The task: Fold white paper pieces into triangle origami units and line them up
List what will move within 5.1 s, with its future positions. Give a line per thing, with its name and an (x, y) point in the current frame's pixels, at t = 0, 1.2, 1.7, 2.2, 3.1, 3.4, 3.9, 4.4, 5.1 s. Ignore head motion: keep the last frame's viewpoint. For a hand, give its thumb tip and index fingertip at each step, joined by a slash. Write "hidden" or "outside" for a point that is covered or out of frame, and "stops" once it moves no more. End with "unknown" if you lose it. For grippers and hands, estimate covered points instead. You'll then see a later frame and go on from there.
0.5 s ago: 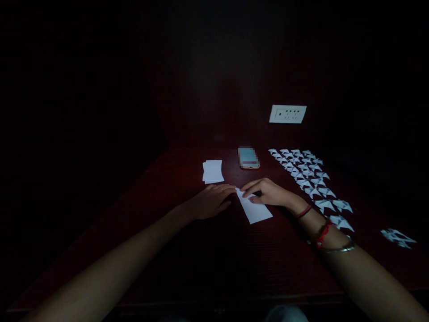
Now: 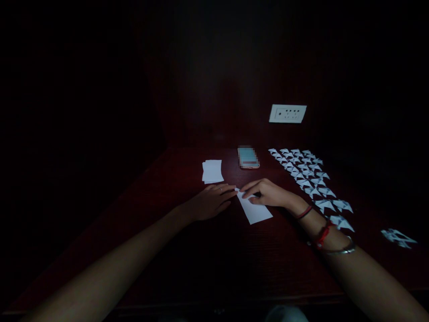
right hand: (253, 200)/(242, 200) (247, 192)/(240, 192) (261, 196)/(256, 200) unknown

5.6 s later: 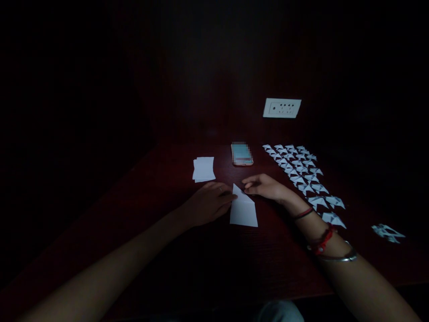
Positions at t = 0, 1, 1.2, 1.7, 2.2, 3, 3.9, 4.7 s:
white paper being folded into origami: (243, 209) (229, 202) stops
left hand: (230, 206)/(239, 199) (216, 198)/(230, 196) (220, 201)/(230, 194) (222, 203)/(234, 194) (221, 205)/(235, 196) (222, 205)/(235, 196) stops
right hand: (246, 192)/(241, 183) (244, 191)/(236, 190) (243, 196)/(233, 196) (245, 198)/(234, 198) (247, 198)/(237, 200) (247, 192)/(237, 194) (244, 195)/(238, 195) (242, 194)/(232, 195)

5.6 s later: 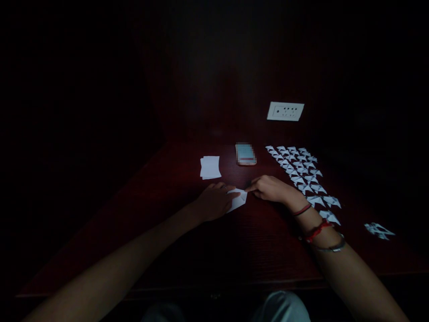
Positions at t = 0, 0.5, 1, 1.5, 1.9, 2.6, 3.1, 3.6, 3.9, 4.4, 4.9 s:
white paper being folded into origami: (237, 199) (237, 200) (241, 203) (245, 204) (246, 197) (242, 189) (245, 190) (240, 196) (241, 196) stops
left hand: (232, 202)/(242, 194) (232, 204)/(241, 194) (235, 205)/(243, 195) (240, 207)/(244, 196) (235, 206)/(240, 200) (235, 207)/(241, 200) (231, 211)/(239, 202) (228, 205)/(235, 199) (229, 203)/(236, 200) (231, 202)/(239, 194) (232, 202)/(239, 195)
right hand: (256, 191)/(244, 193) (257, 188)/(246, 186) (258, 199)/(250, 202) (250, 196)/(244, 191) (246, 188)/(245, 184) (248, 187)/(248, 182) (251, 187)/(246, 184) (250, 198)/(239, 197) (252, 200)/(239, 199) (253, 203)/(240, 201) (254, 194)/(242, 197)

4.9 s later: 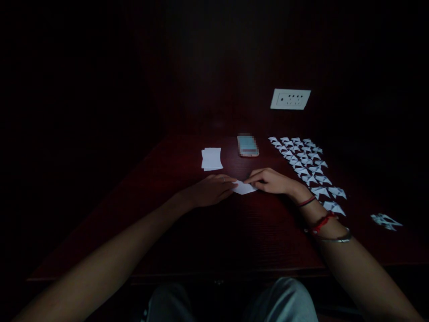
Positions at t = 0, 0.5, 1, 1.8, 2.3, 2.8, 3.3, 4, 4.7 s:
white paper being folded into origami: (244, 188) (244, 188) (244, 188) (244, 188) (242, 186) (239, 191) (237, 188) (235, 187) (234, 182)
left hand: (233, 192)/(240, 185) (232, 191)/(240, 185) (232, 190)/(241, 185) (230, 191)/(239, 185) (231, 191)/(239, 186) (232, 184)/(232, 184) (233, 181)/(235, 183) (228, 180)/(229, 182) (224, 176)/(224, 179)
right hand: (256, 184)/(243, 187) (261, 186)/(253, 190) (254, 182)/(241, 183) (271, 192)/(260, 194) (249, 182)/(245, 179) (246, 185)/(243, 187) (239, 183)/(238, 184) (243, 180)/(240, 180) (254, 175)/(253, 178)

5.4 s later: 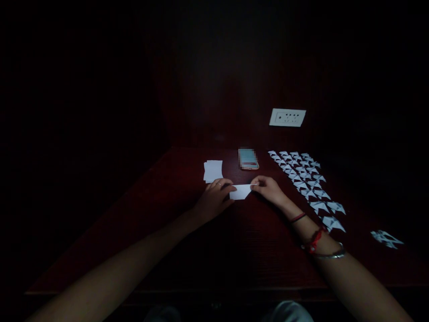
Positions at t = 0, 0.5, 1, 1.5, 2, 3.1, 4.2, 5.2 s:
left hand: (233, 200)/(237, 192) (242, 215)/(249, 209) (235, 209)/(243, 204) (229, 209)/(240, 202) (227, 210)/(239, 202) (230, 207)/(240, 200) stops
right hand: (253, 187)/(252, 187) (254, 186)/(250, 180) (248, 190)/(239, 191) (246, 194)/(238, 194) (247, 196)/(236, 198) (249, 195)/(243, 197) (250, 195)/(241, 197) (249, 196)/(237, 197)

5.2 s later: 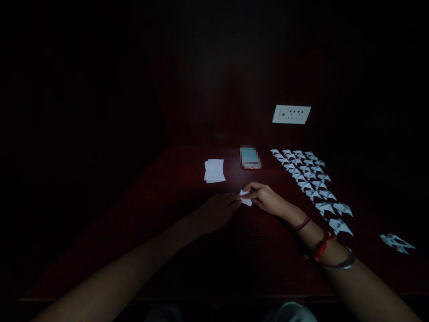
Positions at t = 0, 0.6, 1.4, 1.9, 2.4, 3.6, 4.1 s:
left hand: (232, 211)/(244, 202) (233, 208)/(245, 201) (233, 206)/(246, 199) (232, 206)/(246, 198) (232, 205)/(244, 198) (235, 205)/(244, 199) (234, 201)/(242, 193)
right hand: (252, 198)/(239, 199) (256, 199)/(246, 200) (255, 199)/(246, 199) (256, 201)/(250, 201) (259, 201)/(250, 195) (257, 205)/(251, 201) (251, 201)/(246, 198)

